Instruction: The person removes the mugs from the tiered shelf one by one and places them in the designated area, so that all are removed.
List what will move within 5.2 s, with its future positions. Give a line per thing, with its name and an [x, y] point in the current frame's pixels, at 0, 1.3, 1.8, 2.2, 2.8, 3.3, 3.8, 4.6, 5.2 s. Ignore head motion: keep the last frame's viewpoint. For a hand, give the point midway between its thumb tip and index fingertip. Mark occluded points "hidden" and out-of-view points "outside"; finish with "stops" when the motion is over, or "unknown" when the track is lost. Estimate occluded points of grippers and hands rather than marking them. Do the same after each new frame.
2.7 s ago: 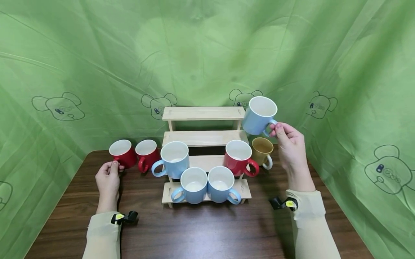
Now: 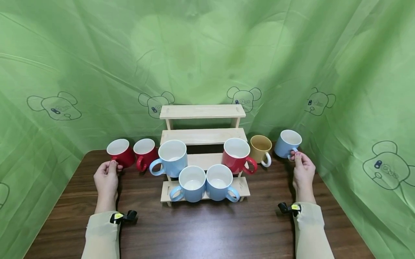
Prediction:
left hand: [112, 162] [112, 162] [112, 162] [112, 162] [112, 162] [112, 162] [103, 158] [135, 149] [147, 158]

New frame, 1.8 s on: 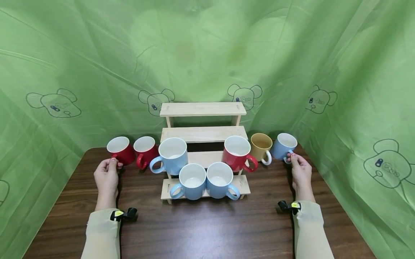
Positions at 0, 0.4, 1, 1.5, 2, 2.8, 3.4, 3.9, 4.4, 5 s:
left hand: [112, 160] [112, 160] [112, 160] [112, 160] [103, 156] [135, 147] [147, 156] [150, 162] [154, 165] [154, 165]

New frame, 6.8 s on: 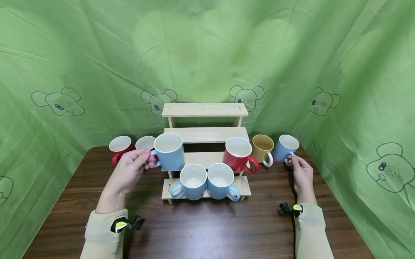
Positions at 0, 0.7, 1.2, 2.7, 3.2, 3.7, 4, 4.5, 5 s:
light blue mug: [170, 151] [154, 145] [143, 146] [139, 174] [140, 175] stops
left hand: [149, 157] [130, 152] [118, 155] [120, 177] [121, 178] [121, 179] [123, 179] stops

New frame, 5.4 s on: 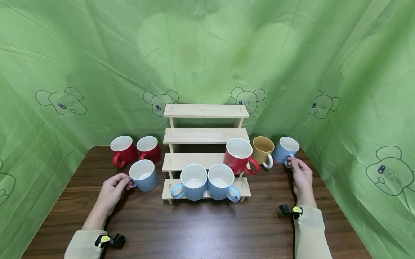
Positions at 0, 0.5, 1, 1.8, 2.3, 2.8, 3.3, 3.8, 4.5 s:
red mug with white interior: [238, 155] [238, 155] [238, 155] [238, 155] [238, 155] [237, 155] [237, 155] [239, 156] [253, 151]
right hand: [291, 158] [291, 158] [292, 158] [278, 149] [254, 161] [251, 165] [251, 165] [254, 166] [269, 162]

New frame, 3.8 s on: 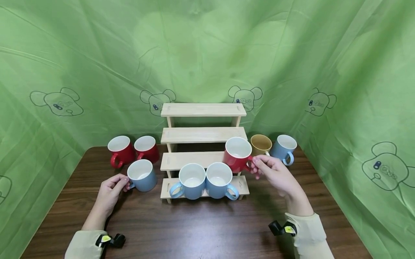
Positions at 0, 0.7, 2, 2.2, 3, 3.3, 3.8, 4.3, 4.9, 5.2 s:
red mug with white interior: [237, 155] [251, 149] [276, 141] [277, 141] [277, 164] [275, 167] [271, 172] stops
right hand: [252, 164] [266, 160] [290, 154] [290, 152] [289, 177] [288, 180] [284, 183] stops

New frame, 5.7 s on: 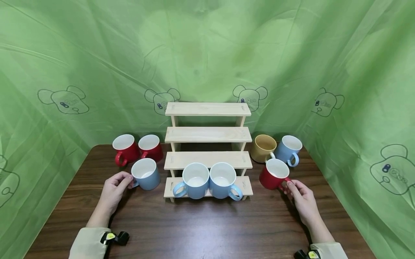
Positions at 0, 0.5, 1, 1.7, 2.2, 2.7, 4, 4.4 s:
left hand: [129, 179] [118, 169] [131, 163] [156, 167] [174, 178] [177, 185] [175, 193] [172, 191]

